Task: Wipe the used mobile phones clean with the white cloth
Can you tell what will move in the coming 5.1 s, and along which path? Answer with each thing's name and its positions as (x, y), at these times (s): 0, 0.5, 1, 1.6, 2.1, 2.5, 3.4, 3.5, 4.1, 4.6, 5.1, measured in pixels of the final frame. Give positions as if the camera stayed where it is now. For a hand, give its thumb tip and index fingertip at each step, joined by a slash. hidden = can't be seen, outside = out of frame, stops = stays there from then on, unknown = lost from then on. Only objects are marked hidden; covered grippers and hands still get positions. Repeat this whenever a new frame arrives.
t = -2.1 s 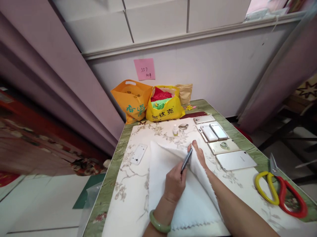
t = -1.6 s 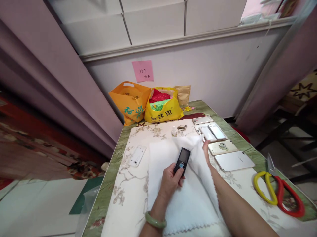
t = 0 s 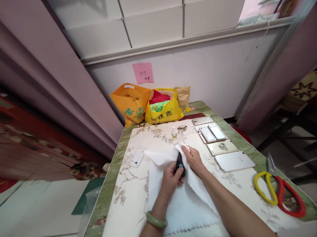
small black and blue keypad phone: (179, 164) (172, 161) (165, 160) (168, 159) (170, 162) (170, 162) (173, 162) (176, 161) (170, 158) (167, 167) (169, 163)
white cloth with zigzag edge: (194, 180) (193, 173) (191, 181) (206, 167) (205, 173) (187, 182) (179, 175) (181, 169) (178, 172) (176, 167) (181, 167)
left hand: (183, 168)/(181, 172) (175, 163)/(175, 165) (166, 161)/(167, 162) (169, 161)/(170, 163) (169, 163)/(172, 163) (171, 165)/(172, 161) (172, 165)/(174, 166) (177, 166)/(176, 172) (172, 163)/(171, 170) (162, 162)/(164, 169) (164, 164)/(165, 166)
right hand: (183, 147)/(184, 155) (196, 139)/(190, 140) (176, 157)/(180, 154) (194, 138)/(194, 140) (190, 146)/(188, 149) (171, 160)/(173, 160) (173, 159)/(174, 164) (177, 154)/(179, 160) (172, 160)/(175, 166) (171, 167)/(173, 172) (178, 156)/(179, 158)

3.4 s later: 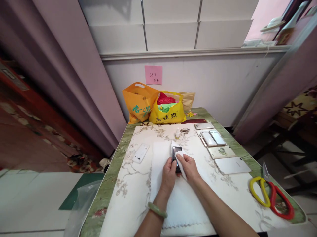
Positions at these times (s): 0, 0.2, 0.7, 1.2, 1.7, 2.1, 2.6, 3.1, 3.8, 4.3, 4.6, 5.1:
small black and blue keypad phone: (177, 159) (180, 158) (174, 155) (171, 163) (173, 160) (179, 162) (184, 163) (175, 152) (183, 161) (184, 160) (183, 162) (177, 160)
white cloth with zigzag edge: (183, 171) (184, 166) (182, 169) (180, 164) (185, 165) (188, 166) (189, 165) (180, 160) (188, 163) (187, 163) (190, 163) (187, 163)
left hand: (177, 161)/(178, 163) (181, 162)/(179, 169) (176, 160)/(174, 167) (167, 158)/(168, 165) (169, 160)/(169, 163) (183, 167)/(179, 168) (183, 166)/(183, 174) (173, 160)/(175, 165) (183, 164)/(182, 173) (182, 164)/(182, 171) (181, 164)/(180, 172) (177, 162)/(175, 165)
right hand: (178, 156)/(178, 161) (182, 152)/(183, 159) (177, 157)/(178, 163) (176, 163)/(177, 169) (183, 154)/(182, 156) (188, 151)/(188, 157) (190, 149)/(189, 155) (177, 159)/(179, 163) (189, 150)/(188, 155) (187, 151)/(187, 155) (189, 149)/(189, 152) (186, 151)/(184, 150)

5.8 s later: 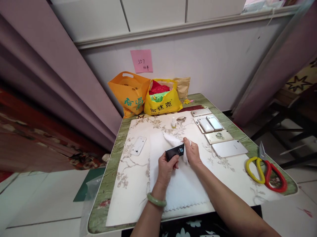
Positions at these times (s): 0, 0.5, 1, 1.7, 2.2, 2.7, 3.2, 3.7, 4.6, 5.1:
small black and blue keypad phone: (175, 152) (165, 153) (165, 148) (171, 149) (175, 151) (176, 156) (178, 154) (170, 158) (173, 161) (172, 162)
white cloth with zigzag edge: (182, 145) (178, 148) (173, 152) (183, 150) (184, 149) (182, 150) (190, 146) (176, 147) (172, 147) (171, 147)
left hand: (177, 156)/(174, 157) (166, 151)/(165, 149) (173, 155)/(166, 149) unknown

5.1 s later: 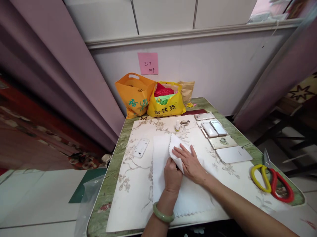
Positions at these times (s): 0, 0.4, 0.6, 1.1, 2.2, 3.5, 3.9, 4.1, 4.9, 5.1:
small black and blue keypad phone: (176, 166) (178, 159) (178, 159) (177, 157) (177, 155) (180, 163) (180, 162) (181, 160) (178, 166) (181, 159)
white cloth with zigzag edge: (175, 150) (177, 144) (174, 148) (190, 147) (186, 148) (184, 145) (182, 144) (184, 141) (183, 149) (185, 140)
left hand: (178, 163)/(180, 159) (177, 162)/(179, 159) (176, 163)/(178, 157) (177, 162)/(179, 158) (177, 161)/(179, 158) (182, 168)/(179, 163) (182, 168)/(179, 164) (183, 168)/(178, 164) (180, 167)/(178, 165) (183, 167)/(178, 165)
right hand: (180, 159)/(173, 151) (180, 147)/(176, 140) (178, 159)/(172, 151) (198, 145)/(200, 137) (188, 161)/(189, 150) (184, 159)/(184, 160) (183, 153)/(183, 153) (184, 149)/(185, 150) (180, 163)/(181, 165) (183, 150)/(185, 150)

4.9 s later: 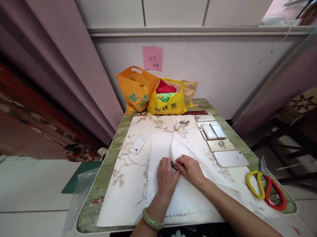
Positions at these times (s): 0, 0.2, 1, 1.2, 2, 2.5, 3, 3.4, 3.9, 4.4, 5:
small black and blue keypad phone: (174, 166) (178, 159) (178, 158) (179, 159) (172, 166) (174, 164) (177, 160) (177, 160) (184, 155) (183, 154) (182, 162)
white cloth with zigzag edge: (181, 149) (184, 141) (189, 145) (193, 150) (177, 145) (177, 147) (183, 145) (183, 146) (188, 146) (189, 146) (180, 152)
left hand: (176, 167)/(174, 166) (179, 168)/(174, 165) (172, 168)/(173, 161) (172, 168)/(173, 163) (173, 166)/(174, 167) (174, 166)/(174, 168) (175, 165)/(173, 167) (175, 165)/(173, 166) (185, 159)/(186, 154) (183, 147)/(181, 147) (181, 149)/(182, 148)
right hand: (177, 163)/(178, 165) (181, 150)/(183, 151) (189, 142)/(189, 144) (195, 141)/(194, 143) (176, 159)/(175, 158) (179, 158)/(177, 158) (185, 151)/(184, 149) (186, 152)/(184, 149) (192, 151)/(190, 148) (190, 150)/(188, 151) (186, 163)/(183, 160)

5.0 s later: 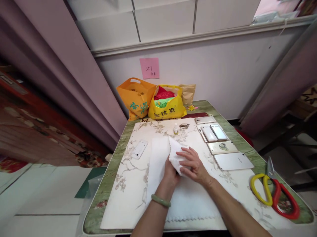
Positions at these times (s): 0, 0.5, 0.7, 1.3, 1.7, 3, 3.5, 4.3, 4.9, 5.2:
small black and blue keypad phone: (179, 166) (178, 173) (181, 167) (182, 166) (184, 164) hidden (176, 169) (177, 162) stops
white cloth with zigzag edge: (176, 156) (176, 155) (182, 148) (184, 150) (183, 149) (170, 157) (171, 151) (178, 143) (177, 142) (187, 150)
left hand: (178, 153)/(180, 152) (179, 155)/(182, 156) (182, 157)/(183, 157) (178, 155)/(181, 152) (179, 156)/(184, 157) (167, 155)/(176, 150) (164, 151)/(178, 147) (165, 152)/(178, 148) (168, 151)/(179, 148) (175, 155)/(178, 149)
right hand: (182, 167)/(179, 164) (180, 164)/(177, 160) (187, 155)/(183, 151) (183, 159)/(184, 148) (184, 156)/(184, 152) (166, 166)/(168, 149) (169, 154)/(172, 142) (177, 151)/(178, 141) (177, 151)/(177, 143) (190, 142)/(187, 148)

